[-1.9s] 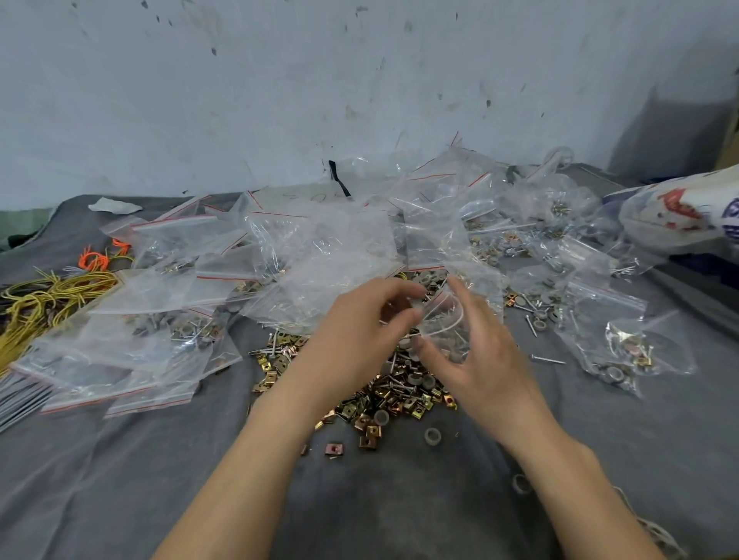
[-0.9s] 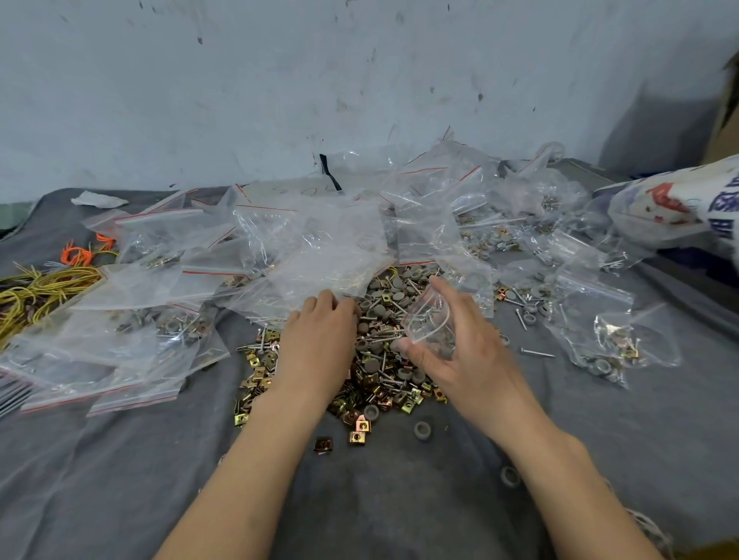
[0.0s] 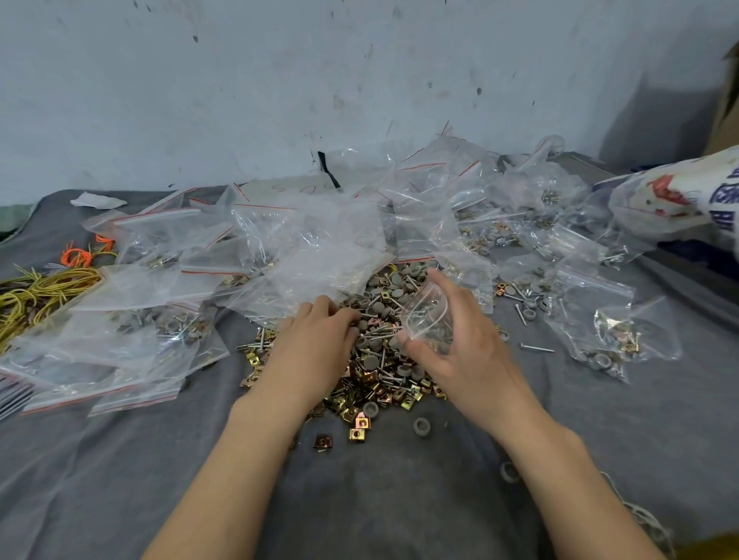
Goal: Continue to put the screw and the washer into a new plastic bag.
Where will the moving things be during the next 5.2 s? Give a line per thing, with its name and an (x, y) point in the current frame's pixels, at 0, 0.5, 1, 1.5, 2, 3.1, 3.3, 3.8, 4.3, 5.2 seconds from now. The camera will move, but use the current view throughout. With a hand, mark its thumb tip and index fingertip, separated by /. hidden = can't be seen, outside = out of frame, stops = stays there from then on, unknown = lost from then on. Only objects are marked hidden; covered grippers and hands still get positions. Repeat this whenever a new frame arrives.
small clear zip bag: (427, 315) (427, 315) (424, 314) (428, 314) (426, 313) (413, 322) (413, 322) (423, 312) (417, 315) (422, 311)
silver screw: hidden hidden hidden hidden (324, 319) (366, 305) hidden hidden hidden hidden
left hand: (355, 319)/(357, 306) (318, 335)/(334, 321) (335, 308)/(346, 303) (420, 296)/(429, 265) (349, 312)/(362, 305) (402, 297)/(416, 273) (377, 277)/(386, 253) (360, 347)/(366, 328) (349, 312)/(353, 307) (362, 346)/(368, 334)
right hand: (398, 336)/(428, 270) (400, 334)/(429, 268) (397, 334)/(429, 266) (395, 337)/(425, 265) (398, 332)/(429, 266) (389, 347)/(409, 274) (386, 340)/(413, 272) (397, 333)/(428, 263) (390, 335)/(419, 266) (390, 329)/(424, 260)

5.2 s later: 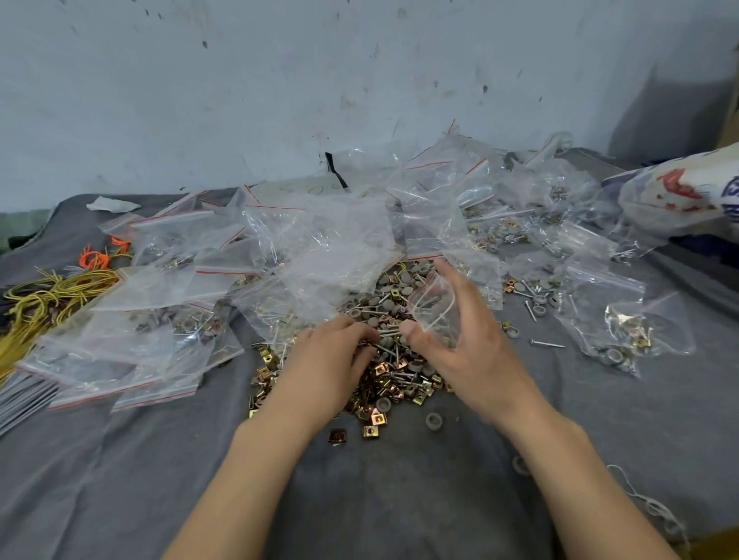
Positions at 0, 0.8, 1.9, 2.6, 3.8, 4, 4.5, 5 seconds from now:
left hand: (374, 342)/(379, 331) (403, 275)/(408, 273) (379, 275)/(388, 255) (345, 318)/(357, 306) (424, 286)/(445, 273) (377, 279)/(388, 262) (334, 353)/(335, 346) (343, 311)/(347, 313)

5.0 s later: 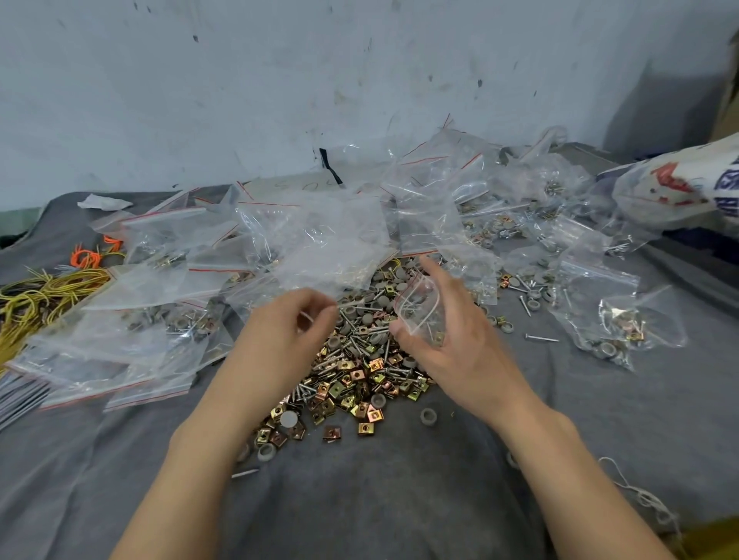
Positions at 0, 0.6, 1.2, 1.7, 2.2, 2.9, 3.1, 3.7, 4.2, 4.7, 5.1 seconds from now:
small clear zip bag: (419, 305) (424, 305) (425, 304) (422, 306) (424, 306) (429, 300) (429, 300) (431, 302) (430, 302) (466, 293) (477, 290)
silver screw: (307, 316) (329, 293) hidden hidden hidden hidden hidden hidden hidden hidden hidden
left hand: (337, 307)/(340, 309) (359, 280)/(367, 278) (328, 348)/(335, 340) (351, 291)/(368, 286) (415, 268)/(422, 247) (373, 324)/(374, 322) (370, 319)/(367, 319) (388, 278)/(402, 273) (389, 260)/(396, 239) (370, 319)/(370, 301) (366, 340)/(367, 317)
right hand: (392, 326)/(420, 256) (398, 323)/(427, 257) (400, 324)/(429, 257) (398, 324)/(426, 257) (398, 328)/(425, 258) (405, 319)/(432, 253) (404, 321)/(432, 253) (403, 319)/(432, 252) (403, 318)/(434, 252) (444, 273)/(466, 226) (473, 255)/(483, 223)

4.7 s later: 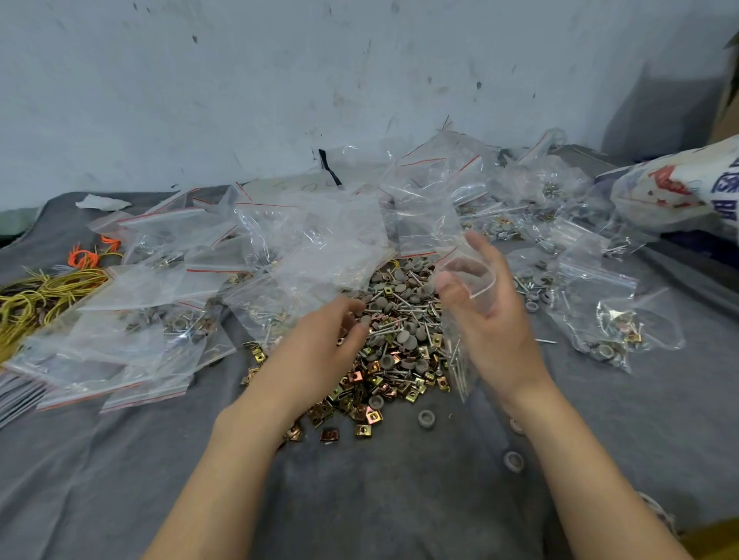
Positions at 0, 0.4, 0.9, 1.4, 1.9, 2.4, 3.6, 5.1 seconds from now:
small clear zip bag: (464, 294) (475, 292) (471, 290) (452, 293) (449, 293) (447, 293) (449, 291) (439, 296)
left hand: (368, 320)/(368, 303) (364, 341)/(365, 318) (363, 343)/(371, 329) (357, 346)/(366, 334) (344, 365)/(346, 356) (345, 362)/(341, 360) (327, 351)/(340, 333) (414, 278)/(427, 266)
right hand: (442, 274)/(464, 228) (471, 257)/(481, 225) (455, 260)/(471, 226) (422, 295)/(452, 234) (416, 298)/(446, 236) (415, 299)/(444, 238) (418, 295)/(448, 236) (405, 306)/(432, 245)

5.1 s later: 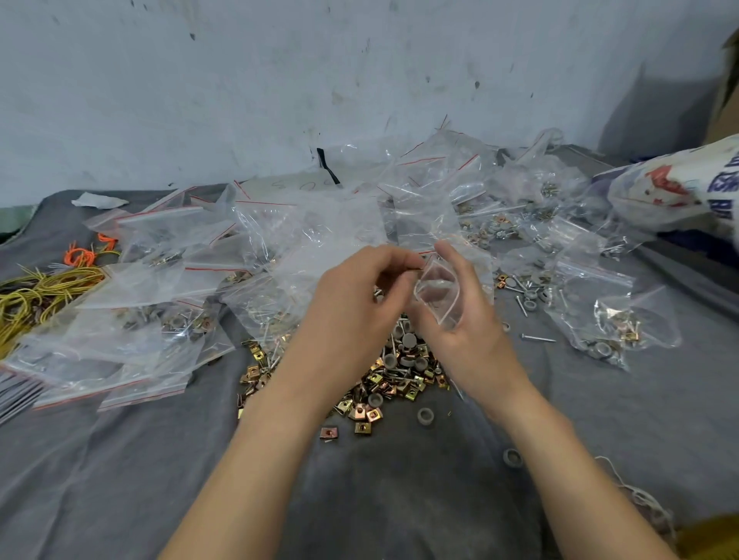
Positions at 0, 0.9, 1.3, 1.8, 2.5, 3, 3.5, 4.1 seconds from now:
small clear zip bag: (439, 294) (444, 291) (444, 291) (443, 291) (446, 291) (450, 290) (470, 289) (456, 291)
left hand: (414, 276)/(427, 264) (392, 340)/(398, 316) (388, 343)/(384, 329) (382, 278)/(383, 276) (359, 308)/(362, 288) (380, 296)/(393, 273) (381, 290)/(386, 287) (354, 292)/(364, 289)
right hand: (405, 304)/(431, 243) (414, 301)/(441, 238) (416, 301)/(441, 238) (414, 302)/(440, 237) (416, 303)/(443, 240) (423, 298)/(448, 237) (443, 296)/(469, 235) (427, 297)/(455, 236)

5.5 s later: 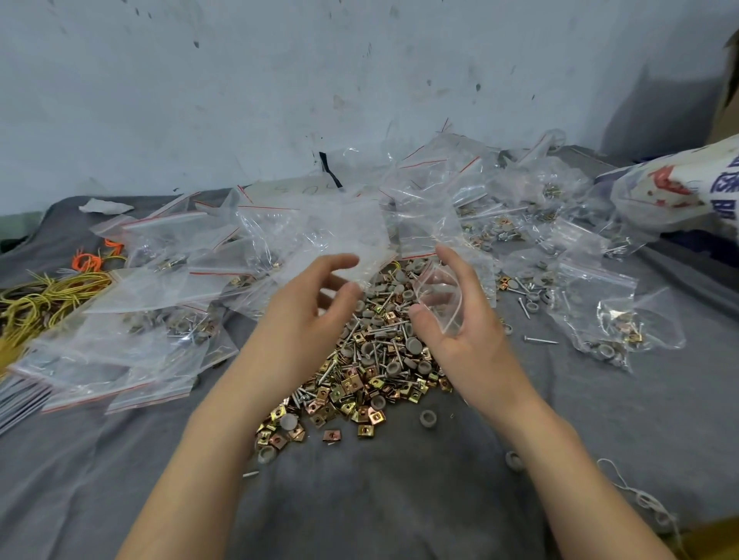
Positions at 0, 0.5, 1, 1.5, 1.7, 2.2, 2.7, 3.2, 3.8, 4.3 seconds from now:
small clear zip bag: (439, 299) (432, 297) (425, 297) (419, 295) (419, 297) (415, 301) (425, 298) stops
left hand: (357, 282)/(365, 257) (292, 442)/(292, 428) (305, 417)/(306, 417) (294, 437)/(288, 429) (299, 439)/(291, 437) (327, 366)/(320, 366) (405, 256)/(407, 241) (382, 417)/(384, 402) (367, 414)/(373, 396) (363, 422)/(360, 411)
right hand: (409, 308)/(435, 246) (404, 308)/(430, 245) (397, 307)/(422, 247) (394, 305)/(417, 245) (393, 308)/(414, 246) (388, 312)/(412, 250) (397, 308)/(423, 248) stops

